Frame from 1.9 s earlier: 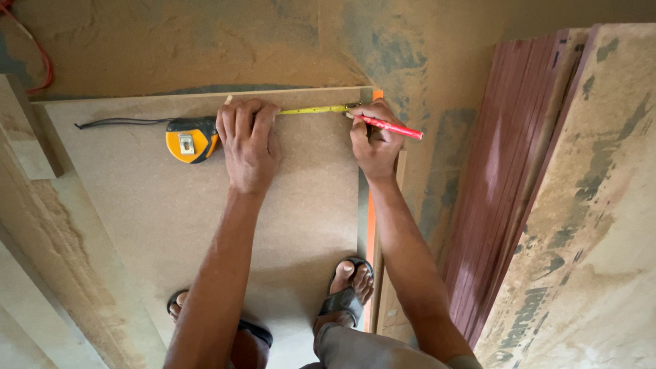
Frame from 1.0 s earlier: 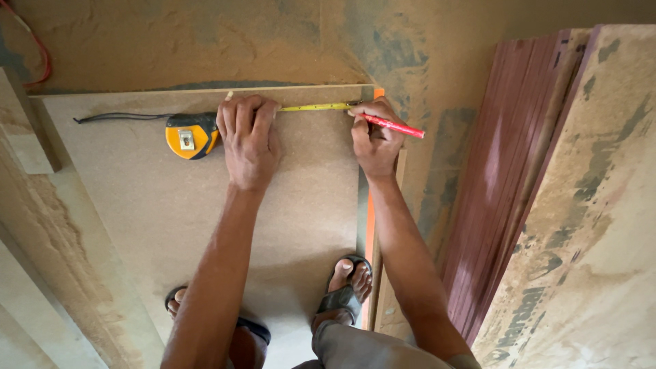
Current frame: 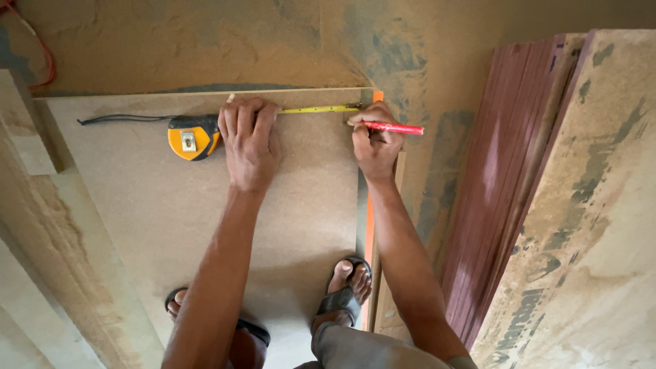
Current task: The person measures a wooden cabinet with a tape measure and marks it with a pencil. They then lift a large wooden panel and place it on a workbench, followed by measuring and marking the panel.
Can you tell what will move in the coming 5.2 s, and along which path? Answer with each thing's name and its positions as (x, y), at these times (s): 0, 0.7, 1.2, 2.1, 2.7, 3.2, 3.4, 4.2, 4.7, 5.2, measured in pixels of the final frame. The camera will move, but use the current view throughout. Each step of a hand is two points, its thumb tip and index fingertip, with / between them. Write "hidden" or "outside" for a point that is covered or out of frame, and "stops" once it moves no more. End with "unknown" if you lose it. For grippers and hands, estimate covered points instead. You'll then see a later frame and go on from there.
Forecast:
yellow and black tape measure: (193, 138) (192, 139) (193, 139) (193, 138) (193, 139) (194, 140) (191, 140) outside outside outside
red pencil: (390, 127) (389, 127) (390, 127) (379, 128) (376, 135) (373, 134) (369, 133) outside outside outside
left hand: (272, 121)/(274, 106) (269, 122)/(274, 105) (271, 120)/(275, 106) (273, 123)/(277, 108) (275, 122)/(277, 111) (275, 122)/(275, 110) (266, 127)/(266, 107) outside outside outside
right hand: (362, 122)/(356, 120) (360, 118)/(356, 117) (361, 122)/(355, 121) (367, 109)/(365, 96) (362, 113)/(362, 105) (361, 115)/(360, 104) (362, 115)/(357, 105) outside outside outside

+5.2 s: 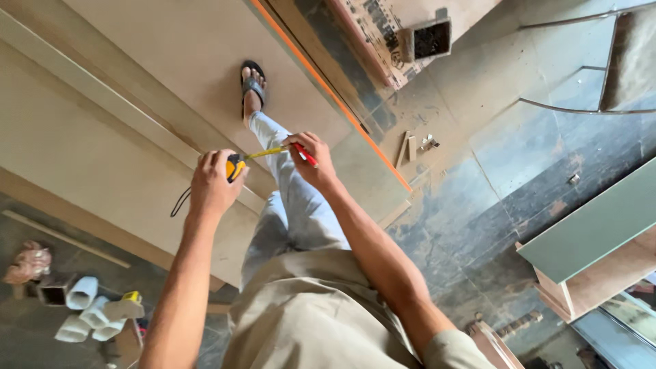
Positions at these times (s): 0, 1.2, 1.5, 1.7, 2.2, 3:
yellow and black tape measure: (234, 168) (479, 106) hidden hidden hidden hidden
red pencil: (305, 155) (485, 82) outside outside outside hidden
left hand: (246, 166)/(233, 151) (489, 83)/(485, 86) outside outside outside unknown
right hand: (291, 144)/(287, 140) (504, 116)/(498, 115) outside outside outside outside

